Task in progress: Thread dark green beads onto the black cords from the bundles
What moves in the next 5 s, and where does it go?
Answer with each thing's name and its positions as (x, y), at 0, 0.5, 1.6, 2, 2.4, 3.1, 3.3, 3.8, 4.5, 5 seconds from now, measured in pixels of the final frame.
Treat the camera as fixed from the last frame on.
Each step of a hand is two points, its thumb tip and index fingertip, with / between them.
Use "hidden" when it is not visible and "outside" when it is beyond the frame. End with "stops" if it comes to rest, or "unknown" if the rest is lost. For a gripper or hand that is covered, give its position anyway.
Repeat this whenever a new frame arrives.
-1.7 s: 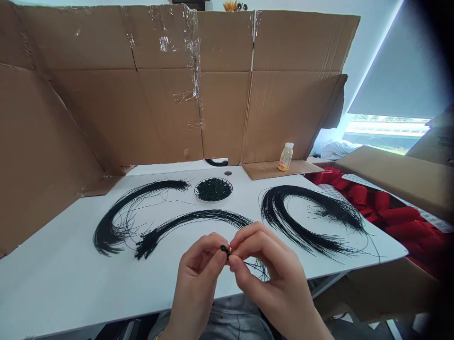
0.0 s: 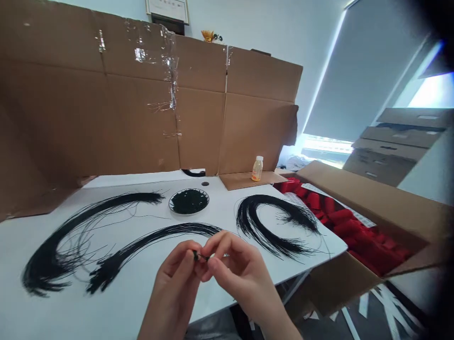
black cord with dark green beads: (203, 257) (199, 270) (203, 277) (202, 279) (204, 273) (205, 275) (203, 275) (205, 270) (199, 277) (196, 282)
left hand: (197, 244)/(198, 250) (191, 251)/(196, 257) (197, 270)/(195, 268) (196, 272)/(194, 269) (200, 268)/(199, 266) (204, 272)/(204, 272) (204, 273)/(204, 272) (201, 266)/(196, 247) (183, 258)/(174, 241) (182, 265)/(183, 244)
right hand: (204, 260)/(215, 272) (201, 275)/(207, 291) (203, 279)/(215, 294) (202, 289)/(216, 301) (205, 276)/(215, 291) (206, 284)/(217, 295) (206, 275)/(210, 287) (201, 277)/(214, 270) (199, 280)/(212, 285) (196, 286)/(214, 290)

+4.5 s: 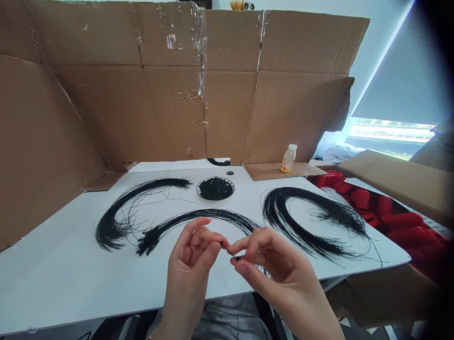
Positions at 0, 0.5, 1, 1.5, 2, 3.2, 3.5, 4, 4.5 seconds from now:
black cord with dark green beads: (235, 257) (233, 262) (233, 262) (231, 268) (232, 264) (237, 263) (239, 257) (235, 254) (244, 252)
left hand: (218, 237)/(208, 221) (219, 243)/(217, 225) (220, 244)/(217, 230) (222, 246)/(216, 233) (223, 252)/(214, 237) (236, 261)/(229, 260) (236, 251)/(233, 258) (235, 251)/(231, 259) (232, 243)/(232, 255)
right hand: (236, 260)/(249, 267) (235, 265)/(251, 272) (234, 268)/(249, 274) (229, 278)/(246, 278) (233, 267)/(248, 272) (230, 265)/(248, 259) (236, 256)/(250, 257) (237, 256)/(239, 261) (237, 252)/(239, 256)

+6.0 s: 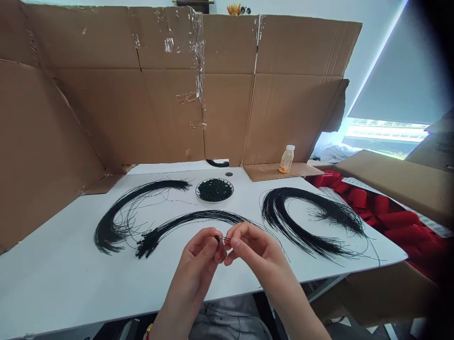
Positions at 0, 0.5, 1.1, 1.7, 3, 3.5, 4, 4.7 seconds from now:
black cord with dark green beads: (227, 240) (230, 246) (231, 247) (230, 251) (232, 257) (229, 252) (229, 254) (229, 249)
left hand: (216, 236)/(219, 236) (222, 242)/(221, 240) (223, 244)/(218, 244) (224, 247)/(220, 248) (230, 250)/(225, 253) (229, 251)/(227, 250) (220, 247)/(218, 241) (224, 246)/(223, 245)
right hand: (229, 238)/(231, 250) (234, 243)/(238, 257) (234, 243)/(238, 257) (234, 250)/(242, 263) (234, 257)/(243, 267) (231, 254)/(237, 264) (233, 254)/(237, 266) (233, 250)/(239, 261)

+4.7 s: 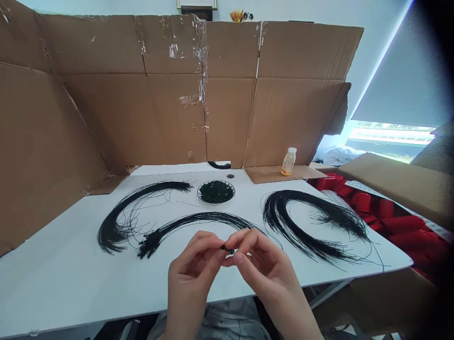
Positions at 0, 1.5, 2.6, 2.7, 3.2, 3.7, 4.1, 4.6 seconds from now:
black cord with dark green beads: (230, 251) (230, 252) (228, 251) (223, 247) (229, 242) (232, 242) (230, 244) (229, 251)
left hand: (225, 248)/(223, 247) (228, 252)/(223, 242) (219, 245)/(219, 257) (217, 241)/(216, 252) (208, 234)/(206, 249) (217, 248)/(216, 244) (217, 245)/(215, 242) (218, 259)/(221, 260)
right hand: (234, 252)/(239, 263) (232, 252)/(241, 264) (225, 252)/(234, 259) (228, 243)/(228, 254) (234, 237)/(243, 250) (237, 236)/(246, 247) (235, 237)/(244, 250) (231, 245)/(241, 253)

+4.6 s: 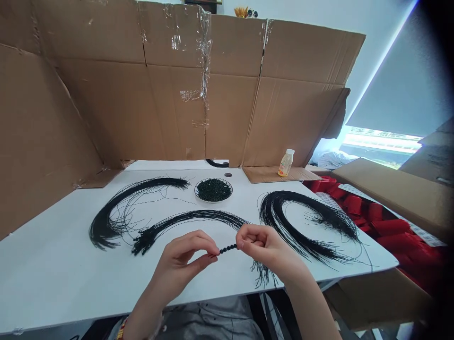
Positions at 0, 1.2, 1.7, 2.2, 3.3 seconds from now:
black cord with dark green beads: (228, 248) (222, 256) (193, 276) (148, 216) hidden
left hand: (216, 256)/(220, 258) (220, 260)/(221, 262) (178, 277)/(184, 278) (151, 216)/(148, 220) (127, 228)/(128, 227)
right hand: (230, 242)/(239, 251) (225, 255)/(232, 259) (205, 298)/(205, 289) (255, 225)/(259, 231) (171, 231)/(171, 235)

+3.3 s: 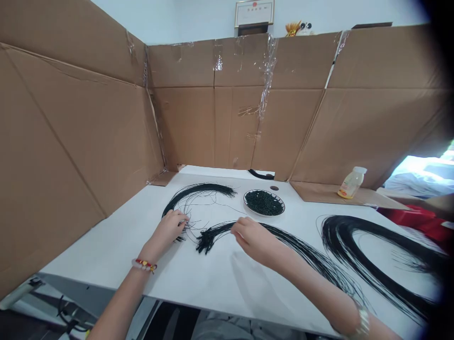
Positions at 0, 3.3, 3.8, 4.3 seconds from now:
right hand: (235, 235)/(234, 238) (319, 245)/(316, 238) (319, 245)/(317, 238) (329, 216)/(327, 211)

